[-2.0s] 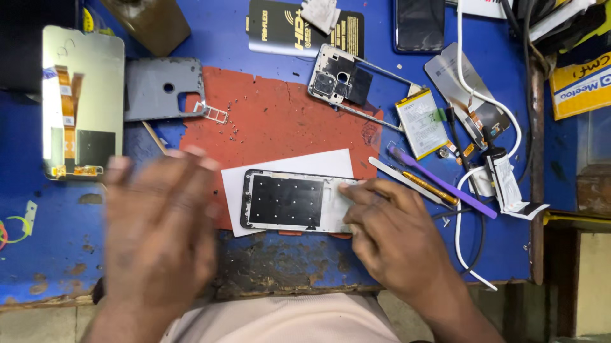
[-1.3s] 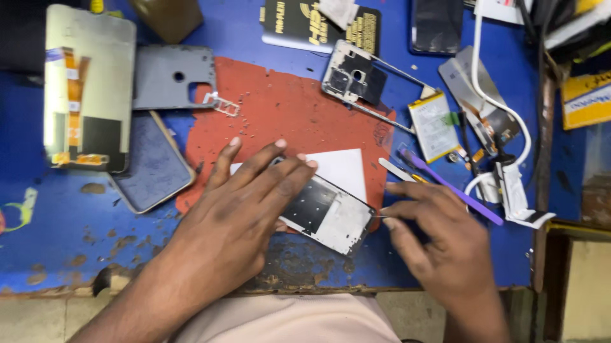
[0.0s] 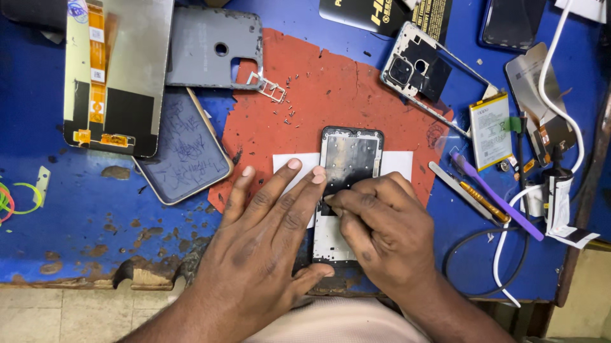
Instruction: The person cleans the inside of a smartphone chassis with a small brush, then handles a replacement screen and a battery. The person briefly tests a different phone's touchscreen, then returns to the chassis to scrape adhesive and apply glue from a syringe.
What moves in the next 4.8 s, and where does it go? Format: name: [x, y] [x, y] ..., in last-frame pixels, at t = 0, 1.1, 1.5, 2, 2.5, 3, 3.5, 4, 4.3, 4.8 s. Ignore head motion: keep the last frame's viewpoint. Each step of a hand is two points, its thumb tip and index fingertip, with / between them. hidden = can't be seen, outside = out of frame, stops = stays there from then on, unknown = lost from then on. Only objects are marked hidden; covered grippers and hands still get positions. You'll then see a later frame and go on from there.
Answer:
thin metal scraper blade: [327, 199] [324, 202] [325, 206] [327, 202] [325, 209] [326, 207] [325, 207] [322, 210] [323, 196] [324, 195]

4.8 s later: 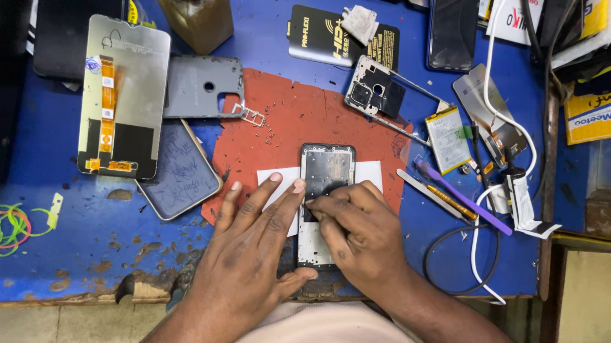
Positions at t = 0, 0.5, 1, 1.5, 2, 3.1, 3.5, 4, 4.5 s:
thin metal scraper blade: [307, 205] [309, 214] [308, 227] [311, 203] [309, 205] [309, 213] [309, 220] [309, 219] [307, 212]
right hand: [325, 221]/[314, 204] [326, 226]/[314, 213] [326, 237]/[313, 225] [330, 216]/[320, 202] [327, 219]/[317, 205] [325, 225]/[317, 213] stops

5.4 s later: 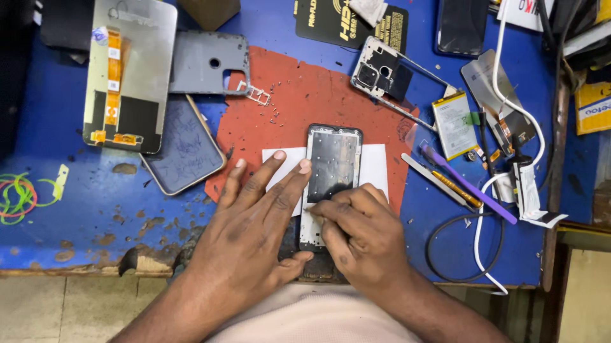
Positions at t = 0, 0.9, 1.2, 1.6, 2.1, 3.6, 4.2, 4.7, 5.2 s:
thin metal scraper blade: [309, 210] [312, 226] [307, 232] [306, 243] [309, 240] [382, 222] [392, 184] [424, 194] [424, 194]
left hand: [306, 260]/[301, 168] [305, 260]/[301, 169] [306, 260]/[301, 170] [306, 261]/[302, 170] [306, 261]/[301, 170] [263, 274]/[265, 269] [266, 223]/[268, 211] [273, 223]/[283, 197] [249, 227]/[261, 203]
right hand: [328, 222]/[317, 210] [329, 234]/[317, 222] [328, 236]/[316, 224] [327, 252]/[314, 240] [325, 253]/[313, 241] [382, 230]/[393, 218] [382, 206]/[394, 185] [317, 234]/[325, 178] [356, 218]/[327, 175]

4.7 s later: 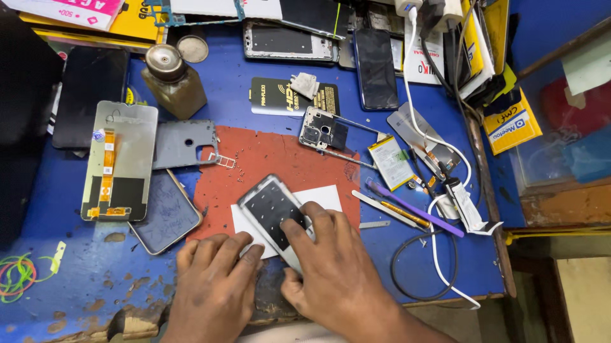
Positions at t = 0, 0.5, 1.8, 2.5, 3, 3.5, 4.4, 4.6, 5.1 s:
smartphone chassis with black and silver plate: [289, 227] [289, 221] [277, 229] [269, 231] [276, 224] stops
white paper sheet: [288, 221] [280, 229] [272, 223] stops
replacement screen with orange flex cable: [119, 162] [119, 162] [119, 162] [131, 156] [258, 206] [286, 236] [281, 254] [278, 249] [289, 202]
left hand: [252, 272]/[257, 246] [229, 279]/[237, 254] [159, 283]/[166, 267] [127, 187]/[79, 145] [251, 248]/[239, 230] [94, 204]/[111, 200] [173, 190]/[208, 196] [129, 186]/[141, 179] [99, 224]/[135, 255]
right hand: [290, 274]/[288, 222] [322, 254]/[289, 219] [329, 248]/[332, 235] [313, 252]/[313, 234] [272, 255]/[269, 206] [307, 266]/[293, 217] [306, 281]/[303, 237] [300, 278]/[292, 229] [306, 237]/[303, 194]

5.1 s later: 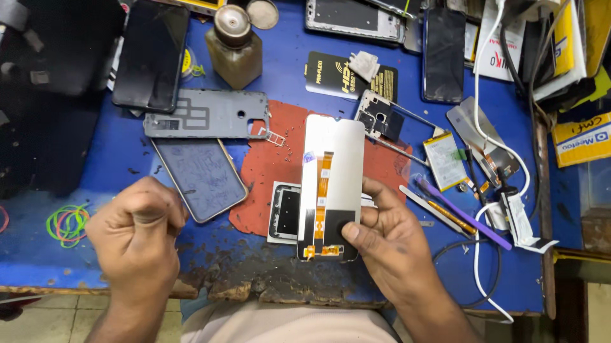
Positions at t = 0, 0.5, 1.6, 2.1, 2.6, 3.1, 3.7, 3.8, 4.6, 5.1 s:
replacement screen with orange flex cable: [331, 189] [331, 184] [350, 258] [343, 222] [309, 227] [311, 208] [244, 170] [242, 159] [203, 143] [202, 143]
left hand: [153, 188]/[180, 221] [263, 224]/[268, 193] [319, 298]/[331, 266] [333, 266]/[337, 240] [293, 234]/[296, 236] [299, 221]/[300, 218] [225, 201]/[222, 180] [191, 198]/[186, 179] [163, 217]/[171, 218] [159, 227]/[167, 229]
right hand: [349, 228]/[347, 183] [348, 226]/[347, 182] [410, 162]/[430, 132] [359, 248]/[353, 214] [332, 263]/[330, 221] [340, 244]/[342, 199] [281, 223]/[275, 162] [280, 209]/[273, 154] [244, 176]/[225, 136] [328, 172]/[314, 162]

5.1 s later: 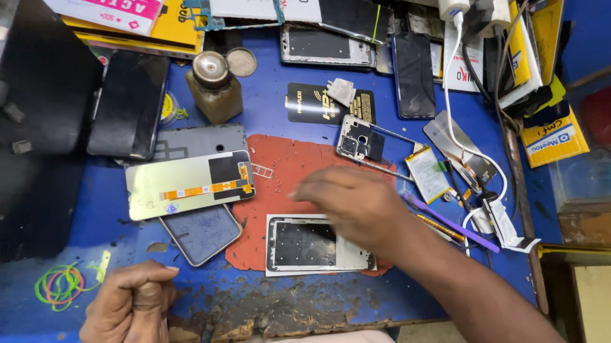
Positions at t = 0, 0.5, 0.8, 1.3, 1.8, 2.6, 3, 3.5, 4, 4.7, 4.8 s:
black smartphone with rubber bands: [354, 15] [354, 15] [354, 15] [352, 10] [392, 27] [333, 146] [332, 167] [341, 179] stops
left hand: [153, 273]/[162, 273] [167, 271]/[172, 270] [205, 256]/[207, 252] [219, 255]/[217, 250] [225, 256]/[223, 250] [284, 138]/[340, 129] [286, 159]/[347, 165] [297, 169]/[352, 179] stops
right hand: [317, 200]/[302, 193] [435, 158]/[442, 138] [373, 77]/[385, 37] [342, 46]/outside [385, 70]/[414, 6] [359, 187]/[384, 125] [383, 180]/[378, 158] [381, 183]/[394, 140] [374, 188]/[390, 144] [375, 190]/[394, 145] [388, 181]/[403, 153]

